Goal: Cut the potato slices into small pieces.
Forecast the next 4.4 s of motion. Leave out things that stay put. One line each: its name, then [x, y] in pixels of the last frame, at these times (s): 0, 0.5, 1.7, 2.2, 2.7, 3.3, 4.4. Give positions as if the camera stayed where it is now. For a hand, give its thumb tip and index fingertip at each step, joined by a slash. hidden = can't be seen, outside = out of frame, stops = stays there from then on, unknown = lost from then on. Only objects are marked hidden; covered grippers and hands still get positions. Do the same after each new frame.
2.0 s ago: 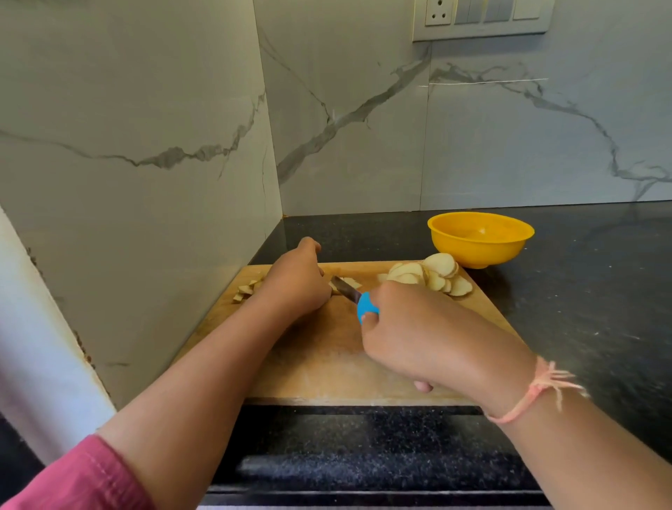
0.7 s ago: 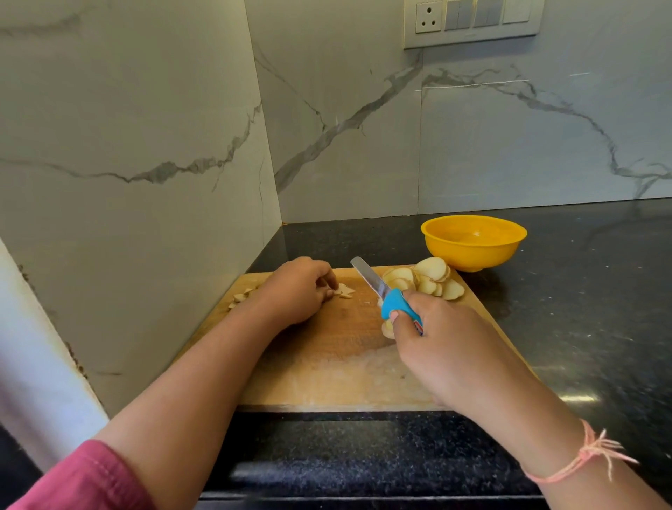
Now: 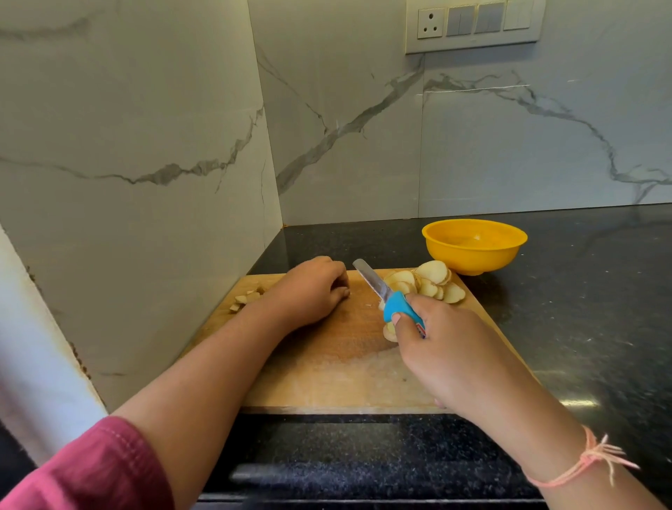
knife with blue handle: [396, 305] [396, 304] [445, 291] [397, 302] [379, 311] [396, 332] [382, 319]
bunch of small potato pieces: [341, 290] [299, 293] hidden hidden hidden hidden hidden
potato slice: hidden hidden [398, 293] [342, 299] stops
left hand: [348, 287]/[347, 283] [291, 274]/[304, 272] [411, 303]/[398, 284] [342, 284]/[340, 278] [341, 307]/[346, 277] [341, 304]/[345, 288] [342, 309]/[332, 268]
right hand: [393, 303]/[385, 286] [393, 300]/[387, 280] [449, 280]/[431, 286] [398, 300]/[384, 290] [374, 314]/[372, 299] [391, 343]/[383, 326] [372, 325]/[368, 299]

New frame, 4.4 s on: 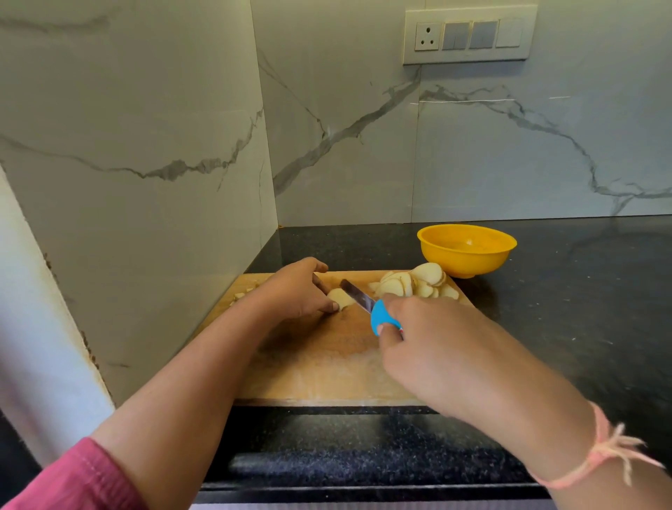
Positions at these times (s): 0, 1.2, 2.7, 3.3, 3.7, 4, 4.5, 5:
knife with blue handle: [382, 315] [362, 314] [377, 309] [371, 312] [368, 311] [395, 327] [355, 308] [385, 331]
left hand: [340, 307]/[330, 268] [338, 304]/[319, 255] [340, 296]/[337, 288] [328, 296]/[335, 291] [335, 292]/[334, 290] [336, 292]/[336, 289] [329, 293]/[333, 282] [331, 294]/[323, 277]
right hand: [374, 321]/[369, 296] [357, 322]/[350, 301] [372, 318]/[372, 316] [371, 317]/[373, 326] [368, 324]/[368, 315] [393, 330]/[385, 311] [350, 315]/[364, 327] [381, 339]/[375, 322]

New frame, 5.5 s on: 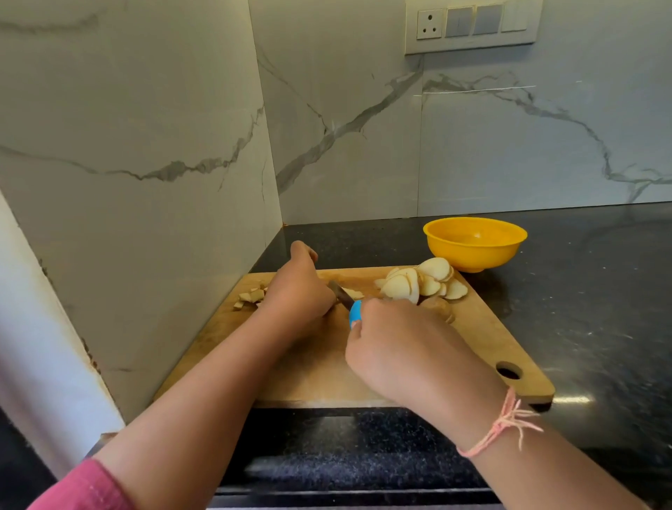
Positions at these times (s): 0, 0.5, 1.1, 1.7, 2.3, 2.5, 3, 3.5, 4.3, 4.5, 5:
knife with blue handle: [357, 311] [369, 321] [412, 300] [405, 293] [408, 292] [410, 292] [431, 282] [442, 280] [406, 292] [396, 302] [404, 303]
potato slice: [349, 293] [347, 293] [344, 296] [348, 290] [345, 282] [330, 284] [294, 290] hidden hidden hidden hidden
potato slice: hidden hidden hidden hidden hidden hidden [398, 286] [398, 286] [349, 294] stops
left hand: [328, 295]/[313, 256] [326, 295]/[315, 256] [331, 291]/[339, 277] [359, 290]/[365, 287] [361, 286]/[365, 278] [358, 291]/[362, 290] [279, 284]/[299, 274] [386, 275]/[387, 262] [342, 285]/[341, 274] [334, 293]/[344, 285] [339, 294]/[349, 294]
right hand: [350, 320]/[356, 329] [366, 335]/[368, 335] [409, 298]/[402, 282] [404, 294]/[396, 274] [405, 293]/[396, 291] [408, 292]/[399, 290] [430, 282]/[414, 279] [448, 277]/[430, 267] [406, 293]/[395, 297] [391, 300]/[389, 300] [397, 297]/[398, 286]

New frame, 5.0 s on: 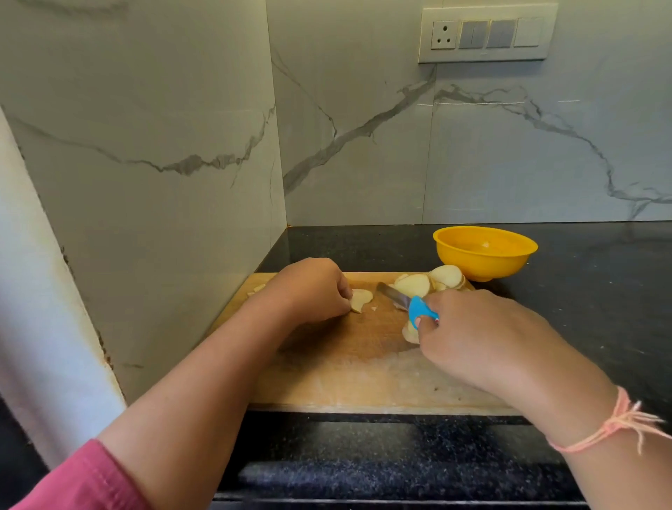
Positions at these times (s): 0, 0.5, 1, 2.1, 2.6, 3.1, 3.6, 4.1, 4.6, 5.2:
knife with blue handle: [419, 309] [413, 314] [407, 319] [405, 328] [423, 320] [411, 311] [396, 323] [414, 333] [382, 320] [381, 322]
left hand: [349, 298]/[358, 298] [358, 307]/[363, 272] [353, 303]/[352, 283] [347, 301]/[344, 273] [351, 299]/[366, 285] [358, 302]/[362, 286] [348, 299]/[351, 296] [345, 298]/[350, 295] [343, 298]/[336, 266] [334, 298]/[326, 254]
right hand: [414, 303]/[412, 292] [410, 305]/[405, 293] [403, 310]/[399, 296] [403, 335]/[397, 322] [421, 316]/[414, 315] [410, 310]/[406, 295] [387, 321]/[388, 313] [410, 334]/[402, 316] [381, 327]/[378, 315] [376, 329]/[376, 316]

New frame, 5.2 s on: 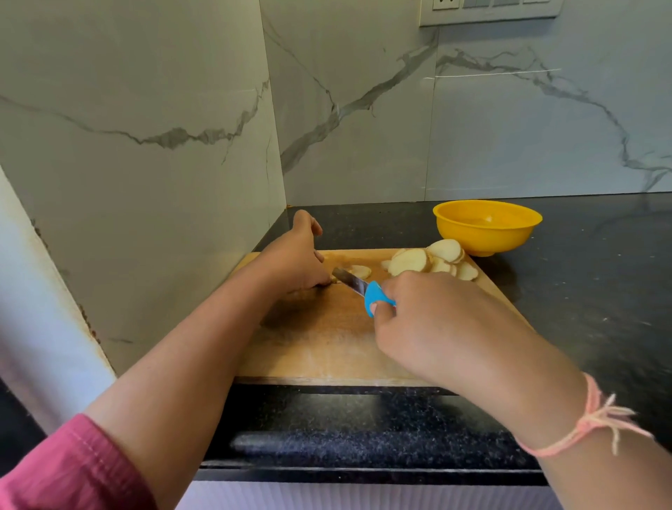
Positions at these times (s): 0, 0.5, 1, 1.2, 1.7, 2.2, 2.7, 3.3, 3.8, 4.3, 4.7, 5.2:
knife with blue handle: [375, 297] [399, 301] [416, 276] [419, 276] [420, 277] [417, 280] [385, 279] [395, 287] [400, 300] [404, 294] [403, 297] [430, 247]
left hand: [330, 275]/[322, 231] [330, 273]/[324, 231] [359, 276]/[363, 270] [340, 274]/[341, 271] [341, 278]/[344, 277] [358, 269]/[365, 254] [358, 272]/[360, 251] [356, 271]/[346, 250] [356, 270]/[346, 248] [352, 274]/[350, 249] [319, 265]/[324, 245] [368, 268]/[354, 268]
right hand: [368, 303]/[370, 291] [397, 294]/[390, 282] [420, 272]/[409, 262] [424, 272]/[412, 266] [425, 273]/[413, 274] [415, 276]/[413, 288] [382, 287]/[397, 302] [391, 294]/[403, 316] [391, 308]/[394, 303] [397, 301]/[410, 312] [393, 302]/[407, 321] [425, 243]/[426, 239]

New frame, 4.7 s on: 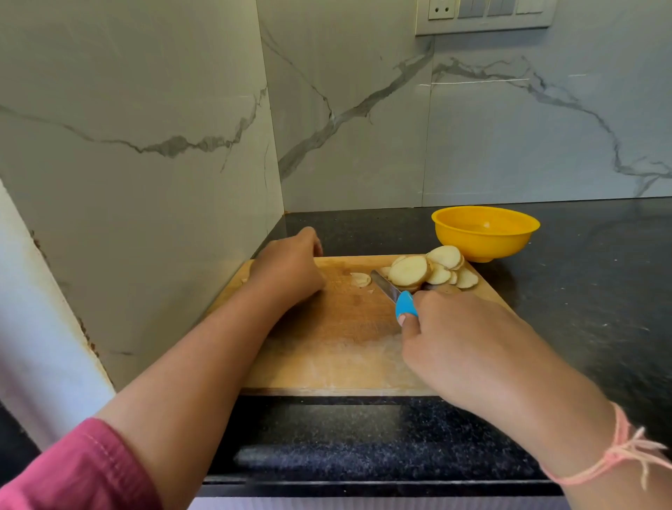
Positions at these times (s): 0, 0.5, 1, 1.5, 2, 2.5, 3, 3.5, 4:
knife with blue handle: [405, 305] [431, 254] [399, 285] [418, 305] [406, 299] [427, 305] [386, 293] [442, 283] [452, 279]
potato slice: [360, 280] [362, 276] [354, 276] [359, 276] [357, 279] [318, 276] hidden hidden hidden
left hand: [318, 272]/[324, 252] [368, 275]/[354, 275] [342, 272]/[348, 262] [349, 271]/[352, 270] [350, 270]/[350, 266] [308, 258]/[317, 256] [322, 269]/[338, 260] [313, 247]/[302, 259] [307, 263]/[309, 256]
right hand: [395, 310]/[410, 329] [427, 251]/[427, 246] [393, 280]/[394, 271] [415, 299]/[411, 291] [402, 300]/[404, 291] [417, 304]/[429, 315] [386, 294]/[381, 294] [446, 282]/[433, 262] [454, 283]/[443, 289]

